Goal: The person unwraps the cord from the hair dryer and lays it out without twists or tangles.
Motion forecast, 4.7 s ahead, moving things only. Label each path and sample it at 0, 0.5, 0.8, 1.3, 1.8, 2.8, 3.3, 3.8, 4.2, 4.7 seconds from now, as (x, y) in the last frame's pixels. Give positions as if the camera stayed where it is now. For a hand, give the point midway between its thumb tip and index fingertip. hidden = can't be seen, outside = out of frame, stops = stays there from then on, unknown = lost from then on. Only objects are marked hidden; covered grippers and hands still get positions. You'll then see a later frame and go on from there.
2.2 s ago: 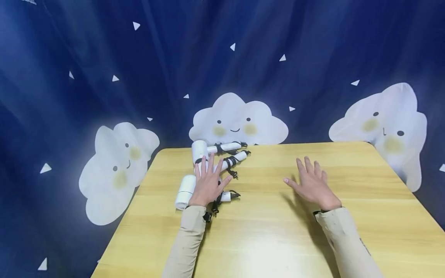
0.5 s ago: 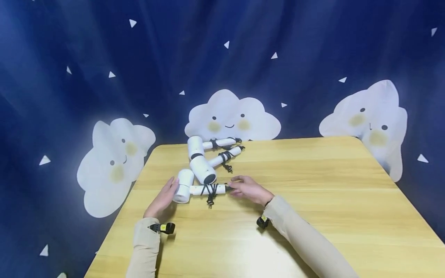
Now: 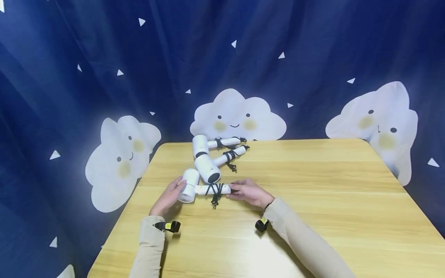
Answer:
white hair dryer with black cord: (200, 189) (205, 186) (214, 179) (232, 167) (241, 161) (243, 156) (241, 160) (240, 161) stops
left hand: (182, 179) (186, 176) (194, 169) (212, 157) (221, 151) (227, 150) (234, 157) (235, 162) stops
right hand: (227, 188) (235, 183) (244, 176) (261, 164) (271, 159) (274, 157) (271, 160) (269, 161) stops

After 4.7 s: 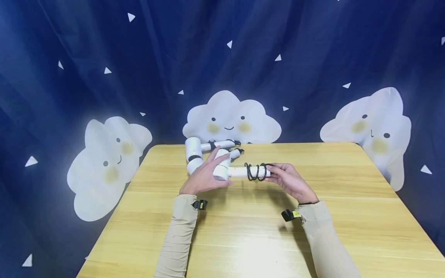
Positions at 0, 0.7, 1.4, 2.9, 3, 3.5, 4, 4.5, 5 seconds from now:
right hand: (263, 169) (270, 166) (264, 178) (280, 160) (280, 159) (281, 162) (282, 177) (277, 192) (271, 195)

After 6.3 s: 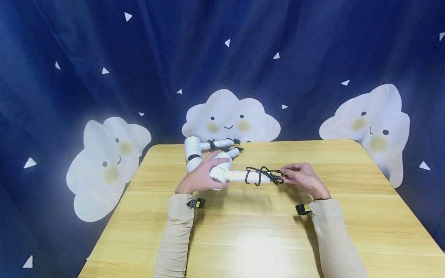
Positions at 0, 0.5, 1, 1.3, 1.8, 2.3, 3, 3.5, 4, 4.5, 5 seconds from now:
white hair dryer with black cord: (233, 176) (233, 178) (233, 178) (234, 178) (232, 177) (229, 174) (228, 173) (227, 172) stops
left hand: (228, 174) (229, 175) (229, 175) (229, 176) (228, 174) (225, 172) (223, 171) (222, 170) stops
right hand: (282, 171) (286, 161) (286, 156) (286, 153) (286, 151) (282, 155) (277, 165) (276, 171) (275, 177) (280, 189) (279, 196)

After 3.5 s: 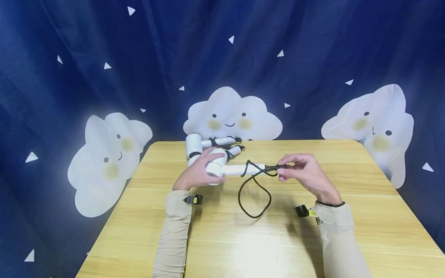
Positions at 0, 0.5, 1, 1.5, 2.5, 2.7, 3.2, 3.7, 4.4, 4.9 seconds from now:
right hand: (279, 170) (277, 176) (281, 188) (280, 195) (277, 183) (277, 179) (280, 170) (282, 164) (286, 156) (284, 156)

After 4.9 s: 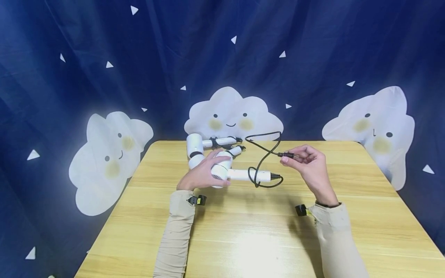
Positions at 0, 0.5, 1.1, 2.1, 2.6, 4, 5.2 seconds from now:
right hand: (285, 157) (278, 170) (277, 172) (278, 179) (278, 178) (287, 152) (271, 184)

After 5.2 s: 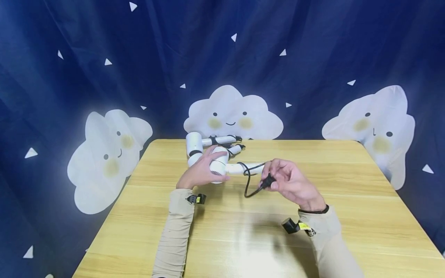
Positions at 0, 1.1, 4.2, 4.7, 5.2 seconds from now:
white hair dryer with black cord: (232, 168) (226, 155) (178, 202) stops
left hand: (227, 166) (217, 153) (171, 200) (171, 188) (167, 157)
right hand: (271, 183) (261, 207) unknown

